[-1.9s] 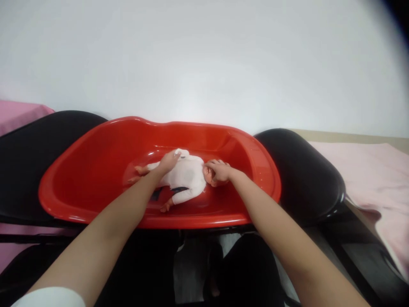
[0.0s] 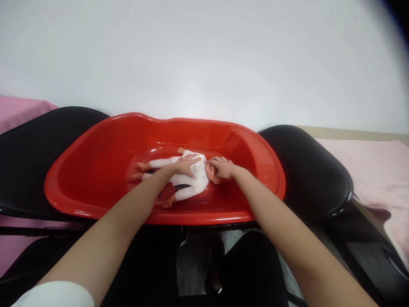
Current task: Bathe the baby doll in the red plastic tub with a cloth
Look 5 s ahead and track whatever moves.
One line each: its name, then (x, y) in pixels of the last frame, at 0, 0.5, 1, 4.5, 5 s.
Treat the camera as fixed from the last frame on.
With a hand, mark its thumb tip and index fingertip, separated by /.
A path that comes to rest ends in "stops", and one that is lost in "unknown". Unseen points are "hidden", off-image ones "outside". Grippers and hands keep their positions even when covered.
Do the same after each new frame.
white patterned washcloth: (192, 159) (192, 159) (164, 160) (179, 190) (178, 185)
left hand: (194, 178)/(201, 158) (196, 171)/(200, 160) (179, 160)/(177, 154) (189, 192)/(189, 185) unknown

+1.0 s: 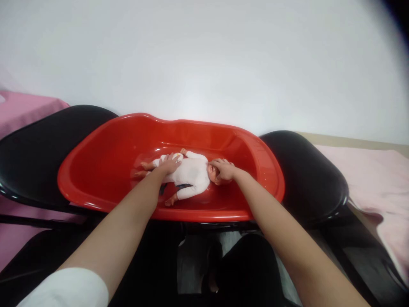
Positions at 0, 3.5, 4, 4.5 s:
white patterned washcloth: (168, 159) (182, 189) (180, 184) (179, 180)
left hand: (182, 160)/(180, 155) (191, 192)/(191, 185) unknown

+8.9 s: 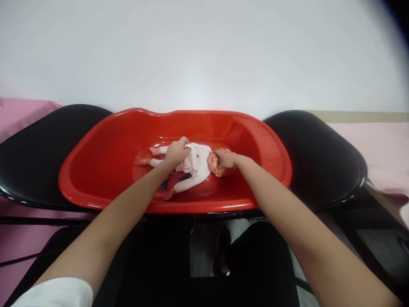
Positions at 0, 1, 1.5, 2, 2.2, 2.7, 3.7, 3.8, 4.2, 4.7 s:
white patterned washcloth: (185, 161) (187, 152) (165, 149) (190, 143) (199, 155) (191, 151) (184, 149) (179, 150) (168, 150) (163, 149)
left hand: (187, 147)/(189, 144) (189, 156)/(191, 149) (167, 156)/(166, 150) (187, 144)/(188, 144) (201, 162)/(205, 152) (191, 158)/(192, 149) (186, 152)/(183, 144) (192, 158)/(191, 147) (177, 153)/(177, 147) (168, 149)/(166, 148)

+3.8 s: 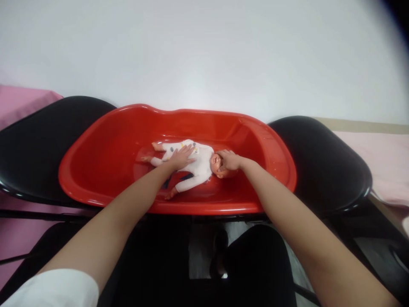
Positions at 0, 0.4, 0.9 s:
white patterned washcloth: (182, 148) (170, 148) (165, 147)
left hand: (194, 158)/(194, 147) (179, 151)/(179, 145) (171, 147)/(169, 146)

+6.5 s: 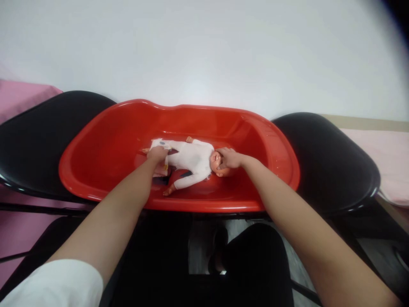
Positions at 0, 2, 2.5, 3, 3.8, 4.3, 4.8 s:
white patterned washcloth: hidden hidden (214, 162) (193, 152) (210, 129) (186, 153) (205, 168)
right hand: (217, 169)/(215, 152) (218, 169)/(218, 148) (218, 168)/(215, 150) (195, 144)/(196, 138) (215, 134)/(213, 133) (192, 156)/(184, 155) (206, 179)/(206, 180)

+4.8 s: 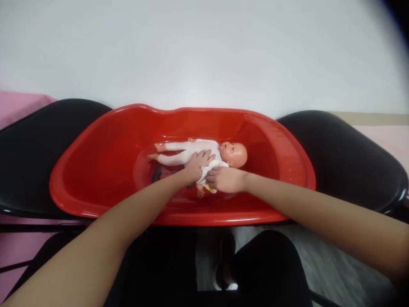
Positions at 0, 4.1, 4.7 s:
white patterned washcloth: (210, 174) (224, 154) (221, 158)
right hand: (211, 187)/(210, 186) (228, 152)/(221, 152) (228, 154)/(218, 152)

